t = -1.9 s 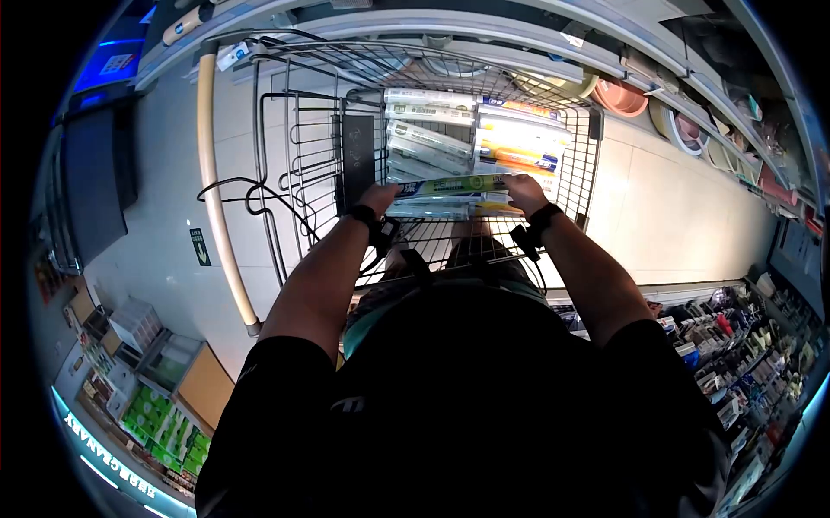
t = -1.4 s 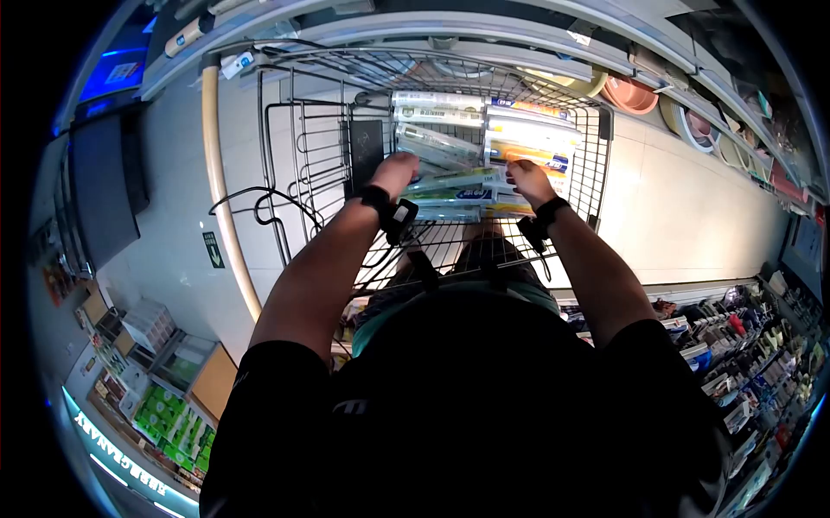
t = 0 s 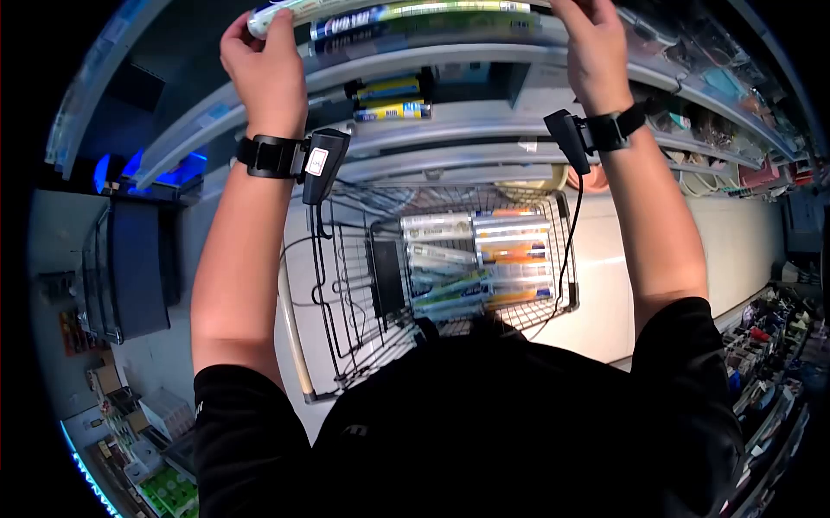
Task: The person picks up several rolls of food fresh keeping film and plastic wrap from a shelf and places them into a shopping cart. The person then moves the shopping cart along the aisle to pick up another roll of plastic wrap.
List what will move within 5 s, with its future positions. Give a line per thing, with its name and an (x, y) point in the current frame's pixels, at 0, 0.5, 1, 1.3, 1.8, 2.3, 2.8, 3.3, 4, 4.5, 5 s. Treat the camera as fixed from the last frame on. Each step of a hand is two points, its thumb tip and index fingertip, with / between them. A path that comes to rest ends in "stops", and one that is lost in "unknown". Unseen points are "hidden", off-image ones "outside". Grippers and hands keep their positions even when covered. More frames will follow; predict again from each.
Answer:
green and blue plastic wrap roll: (389, 3) (468, 253) (465, 266) (455, 270) (450, 274) stops
green and blue plastic wrap roll: (421, 16) hidden hidden hidden hidden (424, 12) outside (452, 208) (466, 257) (448, 261) (448, 261)
left hand: (285, 11)/(262, 15) (416, 254)/(415, 268) (427, 272)/(424, 278) (417, 285)/(415, 287) (394, 167)/(407, 194) outside/(314, 16) (299, 13)/(261, 12) (378, 225)/(372, 217) (423, 262)/(425, 266) (424, 242)/(427, 244) (295, 18)/outside
right hand: outside (518, 234)/(523, 228) (498, 252)/(504, 241) (484, 260)/(489, 247) (548, 155)/(543, 154) outside outside (527, 211)/(534, 196) (500, 240)/(502, 236) (482, 237)/(482, 234) outside

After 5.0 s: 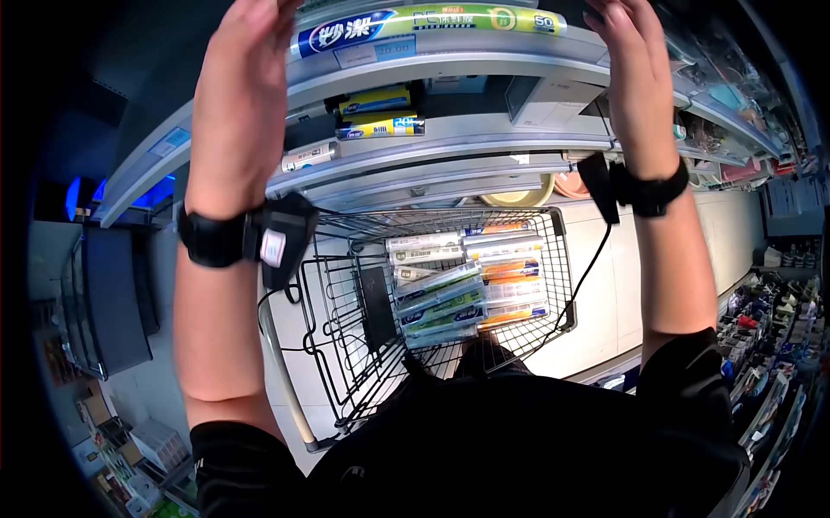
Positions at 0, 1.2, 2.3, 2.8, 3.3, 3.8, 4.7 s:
green and blue plastic wrap roll: (428, 22) (452, 315) (458, 290) (442, 272) (435, 272) stops
left hand: (277, 1)/outside (321, 321)/(329, 306) (385, 296)/(392, 295) (392, 309)/(396, 306) (412, 333)/(422, 322) outside/(516, 492) outside
right hand: (605, 8)/outside (596, 288)/(585, 274) (524, 281)/(523, 275) (481, 247)/(483, 252) (504, 233)/(474, 241) (625, 492)/outside outside

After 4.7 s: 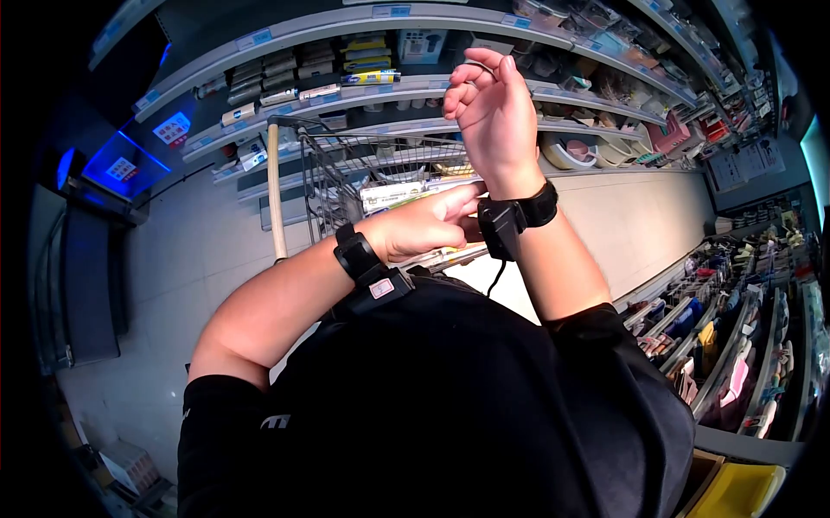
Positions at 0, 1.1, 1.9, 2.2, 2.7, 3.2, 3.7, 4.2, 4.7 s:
green and blue plastic wrap roll: hidden outside outside outside (426, 135) (422, 178) (399, 195) stops
left hand: (478, 236)/(503, 199) outside outside (367, 2)/outside (366, 131)/(361, 150) (375, 186)/(373, 196) (375, 195)/(377, 203) (380, 62)/(388, 66) outside
right hand: (508, 59)/(468, 51) outside outside outside (489, 110)/(483, 131) (459, 154)/(462, 165) (428, 168)/(434, 182) (478, 55)/(464, 63) outside

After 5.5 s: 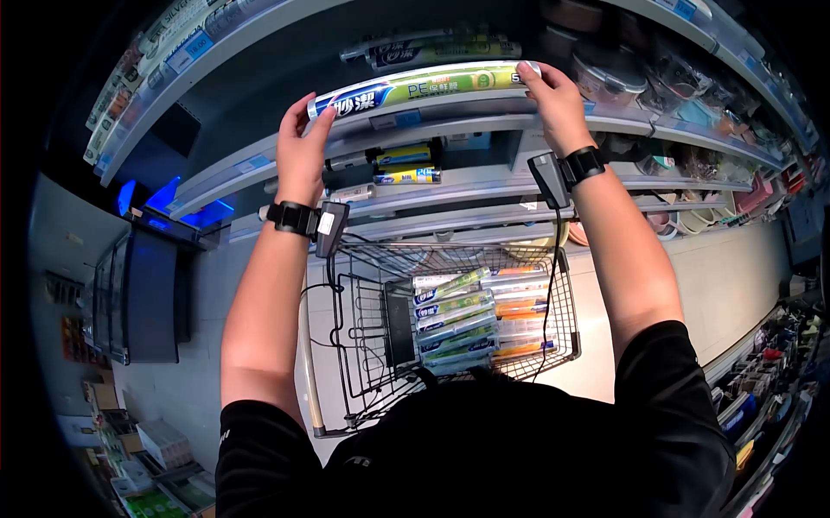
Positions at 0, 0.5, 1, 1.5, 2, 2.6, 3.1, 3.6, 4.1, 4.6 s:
green and blue plastic wrap roll: (421, 85) (464, 283) (448, 273) stops
green and blue plastic wrap roll: (444, 52) (444, 52) (444, 52) (444, 52) (444, 52) (438, 50) (442, 64) (452, 311) (466, 350) (466, 365)
left hand: (330, 107)/(321, 97) (397, 293)/(394, 286) (382, 329)/(386, 325) (375, 305)/(386, 302) (347, 66)/(352, 60) (357, 39)/(375, 52) (330, 85)/(332, 75) (394, 310)/(395, 305) (423, 354)/(422, 362) (422, 363)/(421, 367)
right hand: (522, 64)/(522, 68) (526, 252)/(524, 260) (479, 256)/(491, 263) (503, 241)/(496, 246) (565, 38)/(546, 40) (518, 25)/(519, 35) (542, 53)/(548, 50) (512, 286)/(513, 283) (506, 329)/(508, 333) (508, 327)/(512, 328)

